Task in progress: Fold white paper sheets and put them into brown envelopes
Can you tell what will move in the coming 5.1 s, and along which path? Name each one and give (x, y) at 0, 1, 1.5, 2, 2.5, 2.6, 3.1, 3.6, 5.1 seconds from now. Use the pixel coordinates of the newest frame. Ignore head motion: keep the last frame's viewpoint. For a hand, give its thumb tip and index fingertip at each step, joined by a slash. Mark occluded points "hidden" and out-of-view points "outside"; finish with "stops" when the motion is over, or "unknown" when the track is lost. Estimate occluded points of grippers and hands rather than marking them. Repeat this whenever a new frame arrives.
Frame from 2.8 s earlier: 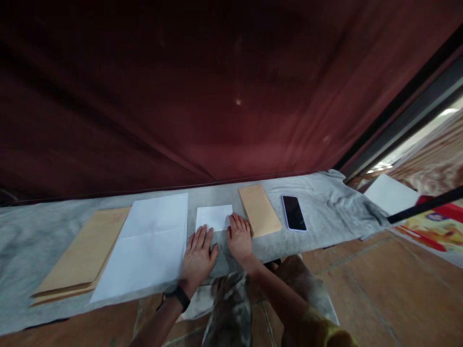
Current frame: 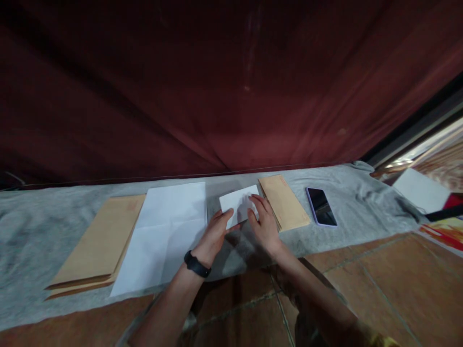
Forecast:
left hand: (236, 208)/(236, 205) (221, 213)/(216, 198) (221, 211)/(217, 195) (237, 219)/(236, 207) (256, 236)/(248, 215) (256, 236)/(248, 215) (252, 235)/(247, 215) (240, 229)/(230, 211) (235, 214)/(227, 199)
right hand: (250, 212)/(248, 199) (256, 210)/(256, 202) (255, 208)/(255, 199) (254, 208)/(254, 198) (255, 206)/(254, 196) (251, 206)/(249, 197) (242, 212)/(235, 207) (244, 215)/(237, 207) (240, 212)/(242, 198)

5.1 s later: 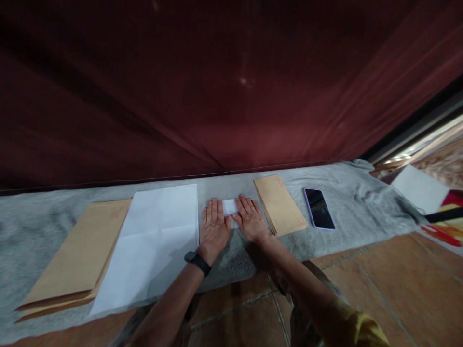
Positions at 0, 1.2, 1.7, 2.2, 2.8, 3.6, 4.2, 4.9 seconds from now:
left hand: (228, 218)/(220, 203) (230, 239)/(218, 225) (226, 248)/(226, 237) (230, 247)/(224, 233) (227, 245)/(226, 235) (226, 243)/(221, 231) (229, 242)/(226, 226) (234, 240)/(230, 225)
right hand: (234, 216)/(236, 201) (241, 217)/(246, 201) (215, 235)/(209, 229) (214, 220)/(208, 212) (222, 226)/(214, 217) (242, 243)/(243, 220) (235, 229)/(237, 212) (237, 220)/(242, 204)

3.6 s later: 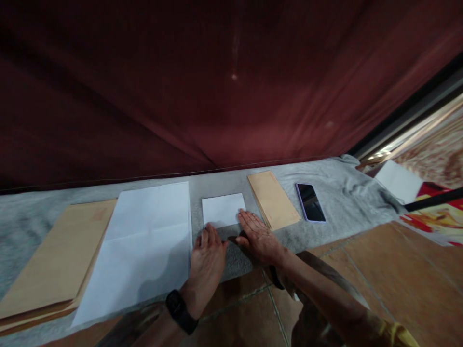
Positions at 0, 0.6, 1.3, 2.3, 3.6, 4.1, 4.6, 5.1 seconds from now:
folded white paper: (224, 210) (223, 208) (223, 211) (223, 212) (224, 199) (227, 210) (222, 215) (223, 215)
left hand: (220, 241)/(216, 229) (224, 240)/(221, 224) (229, 238)/(225, 222) (229, 235)/(212, 216) (205, 206)/(195, 195) (210, 215)/(212, 199) (206, 212)/(215, 200) (247, 247)/(241, 224)
right hand: (237, 240)/(238, 217) (230, 226)/(231, 209) (231, 218)/(236, 201) (236, 217)/(236, 200) (236, 211)/(228, 207) (237, 212)/(238, 210) (238, 216)/(241, 221) (240, 217)/(243, 216)

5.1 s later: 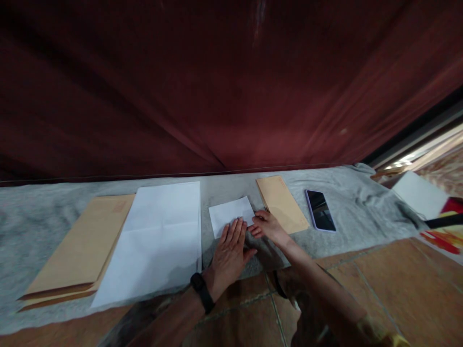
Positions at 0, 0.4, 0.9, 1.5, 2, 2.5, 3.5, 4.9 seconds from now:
folded white paper: (231, 216) (231, 216) (229, 215) (230, 216) (232, 213) (230, 194) (237, 217) (241, 225)
left hand: (253, 250)/(248, 226) (246, 252)/(242, 227) (236, 257)/(225, 231) (232, 244)/(224, 224) (235, 237)/(227, 217) (226, 209)/(226, 217) (217, 217)/(216, 205) (218, 232)/(222, 221)
right hand: (248, 219)/(250, 218) (250, 224)/(245, 216) (243, 225)/(243, 209) (249, 214)/(246, 205) (253, 209)/(254, 199) (251, 207)/(248, 199) (252, 209)/(251, 206) (238, 226)/(229, 216)

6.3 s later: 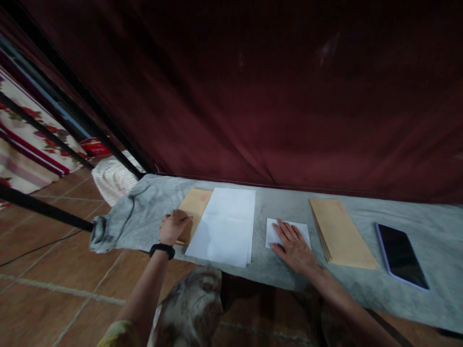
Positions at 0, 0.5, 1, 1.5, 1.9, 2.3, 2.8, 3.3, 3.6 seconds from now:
brown envelope: (191, 213) (187, 210) (174, 201) (216, 221) (225, 220) stops
left hand: (192, 218)/(178, 214) (181, 217)/(175, 213) (172, 213)/(171, 209) (228, 235)/(223, 234) (240, 258)/(235, 256) (290, 250)/(285, 227) (295, 263)/(285, 230) (294, 280)/(287, 244) (293, 282)/(284, 244)
right hand: (273, 246)/(274, 226) (273, 245)/(274, 226) (273, 244)/(274, 227) (273, 244)/(274, 226) (273, 244)/(274, 225) (281, 243)/(275, 227) (284, 243)/(280, 228) (292, 248)/(286, 231) (302, 248)/(288, 233)

